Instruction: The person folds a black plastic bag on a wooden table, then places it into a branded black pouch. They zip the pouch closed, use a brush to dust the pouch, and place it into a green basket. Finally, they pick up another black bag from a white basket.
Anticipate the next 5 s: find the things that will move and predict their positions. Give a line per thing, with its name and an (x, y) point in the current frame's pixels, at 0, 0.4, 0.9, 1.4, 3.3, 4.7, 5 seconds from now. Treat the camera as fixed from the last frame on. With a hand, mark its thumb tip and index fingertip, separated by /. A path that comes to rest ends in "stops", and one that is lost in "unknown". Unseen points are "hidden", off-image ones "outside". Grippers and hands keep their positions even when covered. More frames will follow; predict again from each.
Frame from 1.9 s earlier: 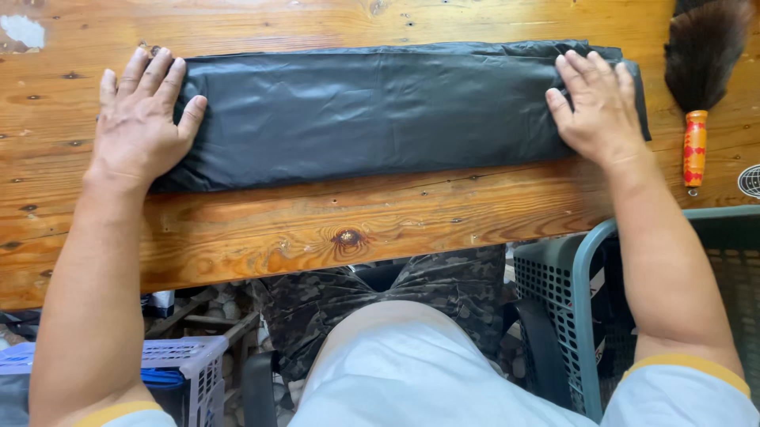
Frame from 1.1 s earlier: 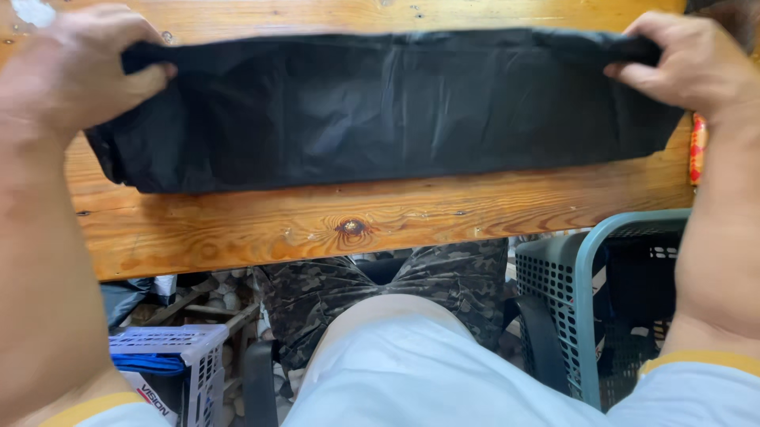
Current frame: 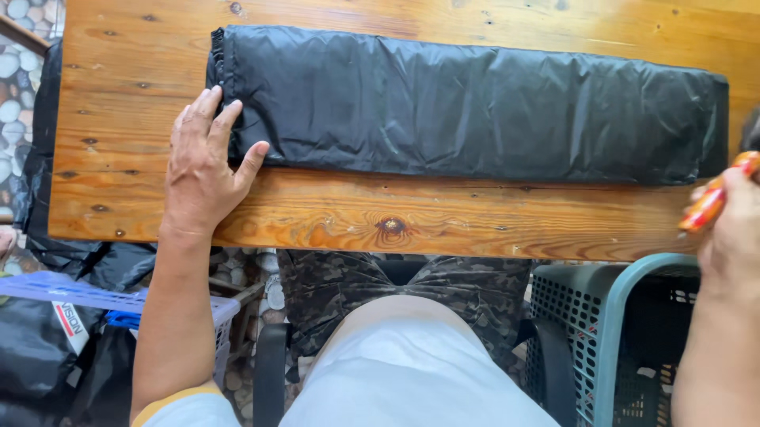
black folded plastic bag: (469, 109) (471, 105) (473, 108) (457, 108) (470, 111) (442, 69) (459, 122)
feather duster with orange handle: (746, 152) (318, 198) (320, 174) (706, 157) outside stops
left hand: (264, 144)/(236, 105) (244, 139)/(216, 92) (236, 138)/(196, 78) (263, 138)/(238, 97) (236, 85)/(187, 50) unknown
right hand: (733, 173)/(723, 178) (424, 300)/(410, 240) (381, 292)/(369, 239) (654, 262)/(681, 232) (731, 116)/outside (749, 103)/outside (734, 118)/(730, 117)

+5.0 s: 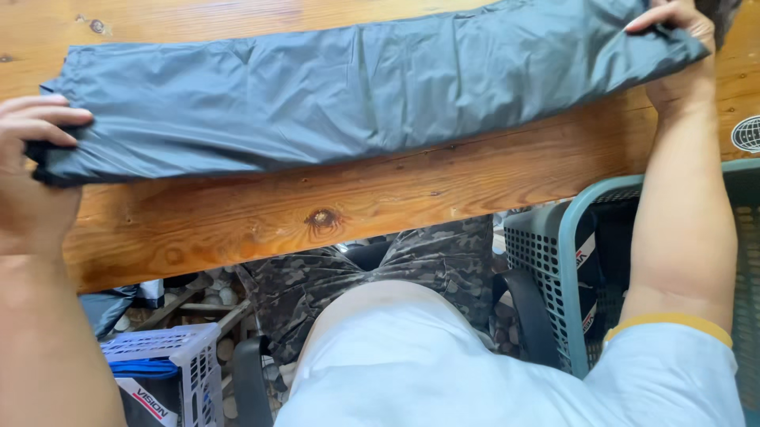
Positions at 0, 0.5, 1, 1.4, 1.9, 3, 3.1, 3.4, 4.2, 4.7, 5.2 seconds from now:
black folded plastic bag: (374, 93) (353, 94) (341, 93) (378, 82) (398, 71) (391, 75) (394, 76) (384, 80) (393, 76) (422, 68) (423, 70)
right hand: (640, 23)/(635, 23) (656, 6)/outside (389, 69)/(387, 21) (511, 20)/outside (526, 17)/outside (191, 124)/(179, 75) (191, 124)/(179, 76) (190, 124)/(181, 75) (199, 125)/(182, 77) (235, 51)/(218, 1) (244, 144)/(218, 107)

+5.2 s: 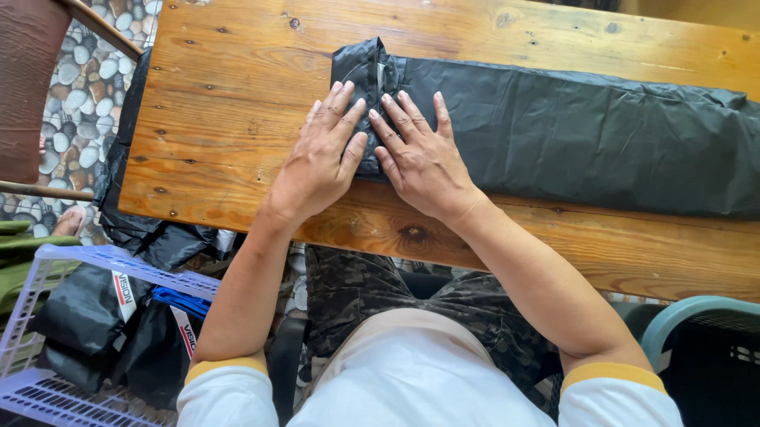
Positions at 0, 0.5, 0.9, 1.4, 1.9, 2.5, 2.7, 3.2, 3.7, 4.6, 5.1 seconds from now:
black folded plastic bag: (546, 133) (553, 132) (552, 133) (564, 133) (575, 135) (588, 137) (591, 136) (590, 136) (586, 137) (580, 134) (578, 135)
left hand: (366, 141)/(366, 106) (376, 139)/(356, 101) (360, 138)/(327, 136) (366, 139)/(339, 121) (393, 147)/(355, 104) (411, 160)/(394, 106) (422, 171)/(432, 112) (400, 185)/(414, 126) (399, 183)/(424, 135) (454, 136)/(459, 98) (464, 137)/(483, 89)
right hand: (376, 149)/(368, 113) (392, 145)/(387, 124) (393, 148)/(389, 125) (394, 144)/(392, 121) (404, 140)/(404, 120) (460, 130)/(467, 111) (469, 114)/(471, 128) (462, 130)/(473, 139) (468, 147)/(477, 101) (452, 147)/(466, 105) (483, 132)/(487, 94)

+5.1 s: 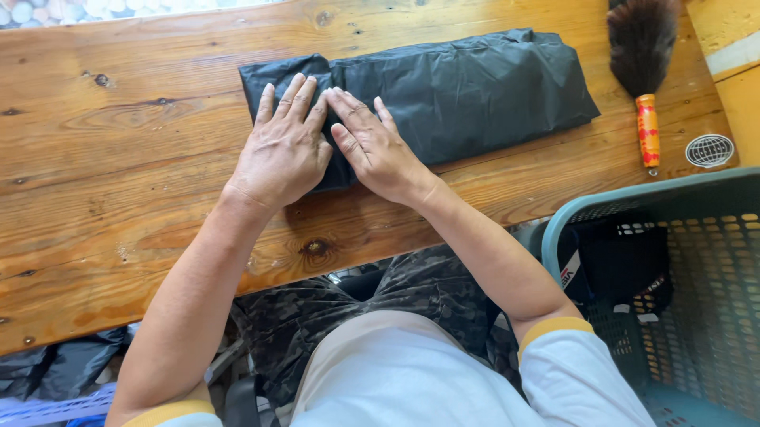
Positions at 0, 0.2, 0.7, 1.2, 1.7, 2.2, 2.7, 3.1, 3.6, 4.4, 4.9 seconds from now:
black folded plastic bag: (422, 107) (418, 105) (414, 106) (411, 106) (410, 105) (427, 106) (429, 102) (350, 108) (339, 105) (340, 112) (342, 112)
left hand: (326, 141)/(325, 91) (325, 133)/(328, 94) (323, 133)/(324, 93) (322, 136)/(330, 98) (324, 132)/(332, 106) (324, 131)/(331, 107) (328, 128)/(329, 105) (363, 190)/(322, 114) (299, 163)/(270, 102) (326, 171)/(312, 108) (324, 157)/(302, 108)
right hand: (336, 132)/(327, 95) (377, 113)/(369, 82) (449, 109)/(453, 86) (536, 173)/(540, 156) (547, 126)/(537, 131) (511, 109)/(521, 120) (469, 126)/(493, 142) (464, 153)/(439, 111) (462, 155)/(421, 115) (437, 160)/(405, 121) (324, 133)/(318, 94)

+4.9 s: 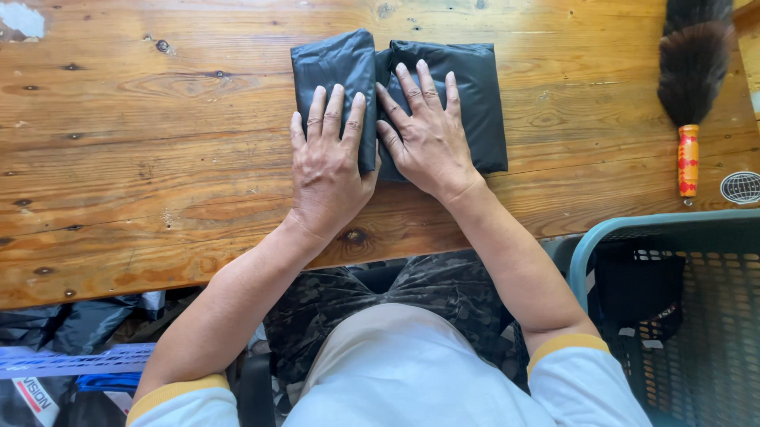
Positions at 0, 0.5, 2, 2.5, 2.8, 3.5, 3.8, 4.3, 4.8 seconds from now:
left hand: (376, 148)/(363, 98) (375, 161)/(369, 107) (376, 153)/(368, 111) (382, 147)/(365, 105) (396, 156)/(367, 106) (383, 150)/(369, 107) (385, 153)/(369, 106) (408, 177)/(373, 108) (388, 160)/(338, 102)
right hand: (377, 125)/(375, 86) (399, 112)/(400, 69) (483, 148)/(507, 118) (494, 168)/(489, 116) (500, 170)/(483, 118) (494, 167)/(502, 115) (498, 139)/(483, 139) (452, 136)/(470, 126) (460, 141)/(484, 115)

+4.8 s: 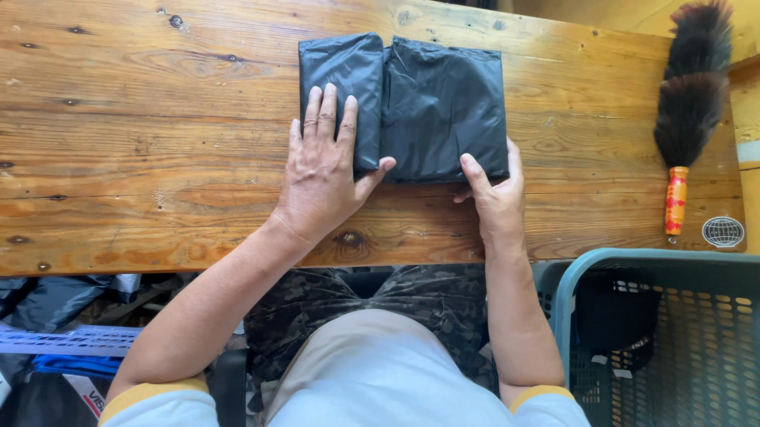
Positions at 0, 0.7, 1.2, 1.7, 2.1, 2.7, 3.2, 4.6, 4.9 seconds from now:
black folded plastic bag: (404, 110) (404, 110) (405, 104) (358, 97) (348, 99) (401, 93) (410, 92) (416, 125) (412, 120)
left hand: (394, 164)/(352, 100) (405, 163)/(376, 105) (389, 145)/(374, 107) (344, 122)/(356, 102) (327, 96)/(301, 75) (361, 109)/(312, 45) (368, 118)/(355, 93) (392, 116)/(385, 62) (389, 108)/(382, 91)
right hand: (466, 154)/(492, 132) (459, 158)/(490, 129) (436, 151)/(487, 109) (357, 158)/(362, 104) (361, 173)/(349, 108) (416, 102)/(438, 64) (445, 107)/(464, 59) (418, 67)/(434, 87) (401, 65)/(413, 76)

